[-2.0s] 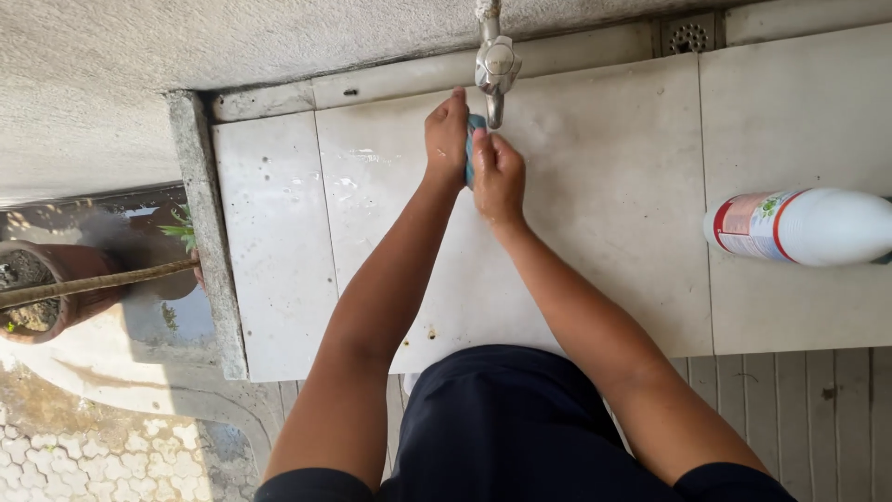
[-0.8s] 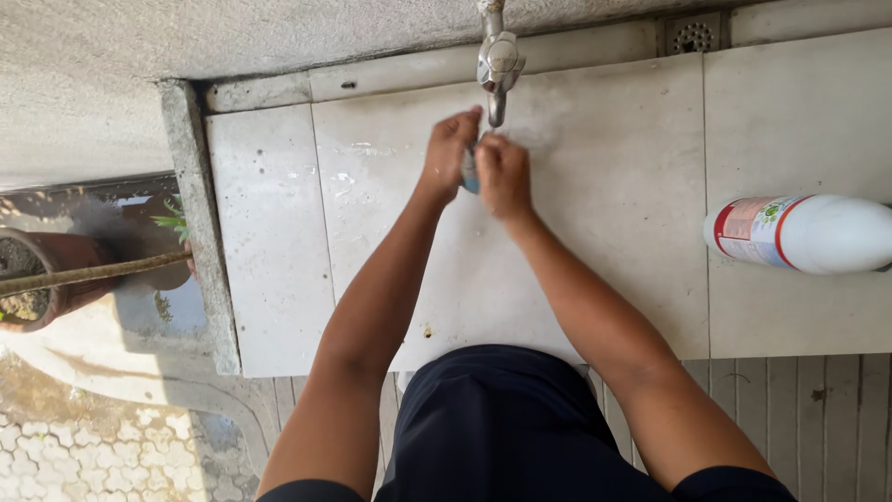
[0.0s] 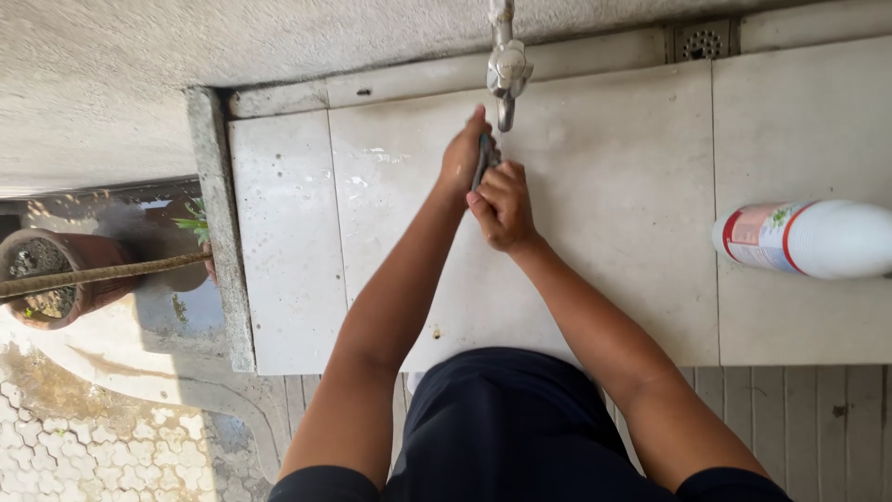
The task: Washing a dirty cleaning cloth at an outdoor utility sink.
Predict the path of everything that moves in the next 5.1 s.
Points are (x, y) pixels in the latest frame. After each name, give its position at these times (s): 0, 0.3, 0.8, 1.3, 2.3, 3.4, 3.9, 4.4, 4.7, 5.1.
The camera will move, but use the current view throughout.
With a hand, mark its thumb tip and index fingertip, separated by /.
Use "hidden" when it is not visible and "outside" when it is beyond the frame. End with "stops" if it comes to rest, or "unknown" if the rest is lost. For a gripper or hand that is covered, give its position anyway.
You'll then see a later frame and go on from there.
blue and grey cleaning cloth: (484, 159) (496, 165) (507, 135) (510, 162) (503, 166) (499, 144) (508, 172) (521, 131) (509, 144) (505, 155)
left hand: (476, 114)/(494, 132) (492, 122)/(499, 146) (469, 94)/(487, 103) (504, 120)/(514, 151) (482, 102)/(479, 122) (480, 91)/(486, 95) (504, 101)/(516, 120) (476, 89)/(490, 109) (494, 95)/(503, 103) (503, 97)/(518, 114)
right hand: (470, 195)/(481, 205) (518, 118)/(500, 144) (535, 113)/(521, 134) (521, 104)/(503, 123) (517, 141)/(510, 157) (510, 156)/(516, 155) (514, 118)/(515, 133) (552, 119)/(532, 122) (537, 125)/(520, 116) (520, 137)/(515, 155)

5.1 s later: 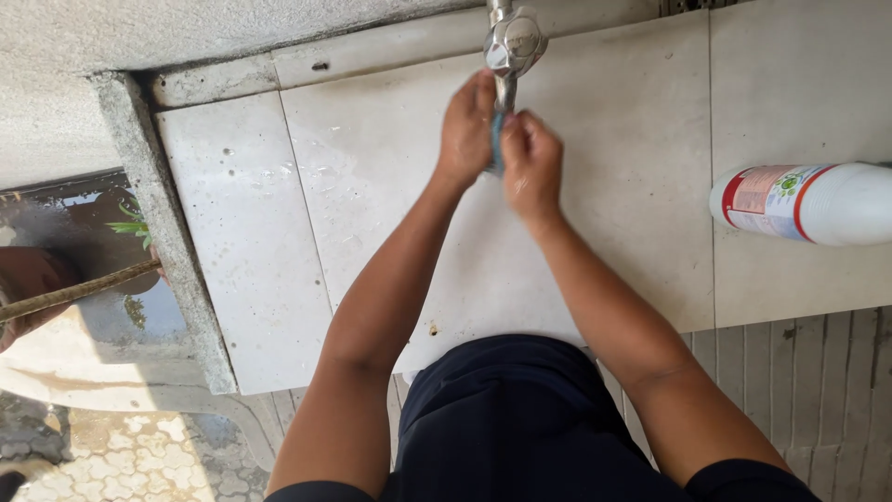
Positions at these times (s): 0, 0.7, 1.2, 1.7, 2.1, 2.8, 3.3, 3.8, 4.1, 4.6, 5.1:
blue and grey cleaning cloth: (496, 142) (499, 136) (495, 138) (486, 103) (498, 128) (502, 132) (471, 101) (511, 112) (494, 150) (361, 255) (222, 432)
chrome tap knob: (520, 39) (520, 39) (520, 39) (520, 39) (520, 39) (520, 39) (520, 39) (514, 42) (497, 56) (512, 55) hidden
left hand: (492, 76)/(507, 94) (471, 77)/(492, 103) (477, 77)/(495, 107) (495, 96)/(482, 77) (492, 99)/(500, 107) (488, 88)/(510, 109) (478, 89)/(485, 74) (485, 49)/(509, 97) (483, 95)/(500, 117) (356, 242)/(381, 231) (186, 459)/(184, 405)
right hand: (511, 121)/(507, 140) (526, 106)/(503, 105) (523, 110)/(501, 101) (512, 97)/(494, 86) (513, 79)/(503, 94) (508, 80)/(495, 86) (504, 104)/(494, 80) (493, 72)/outside (459, 97)/(511, 19) (375, 248)/(347, 224) (185, 447)/(211, 434)

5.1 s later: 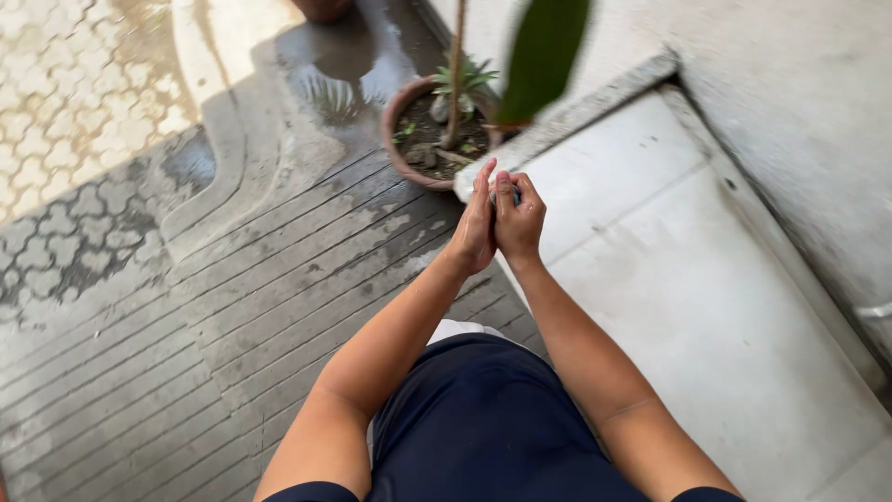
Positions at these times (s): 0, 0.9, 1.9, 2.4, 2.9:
blue and grey cleaning cloth: (502, 198) (122, 67) outside outside outside
left hand: (481, 177)/(496, 161) (127, 78)/(121, 76) outside outside outside
right hand: (502, 175)/(497, 190) (103, 44)/(100, 33) outside outside outside

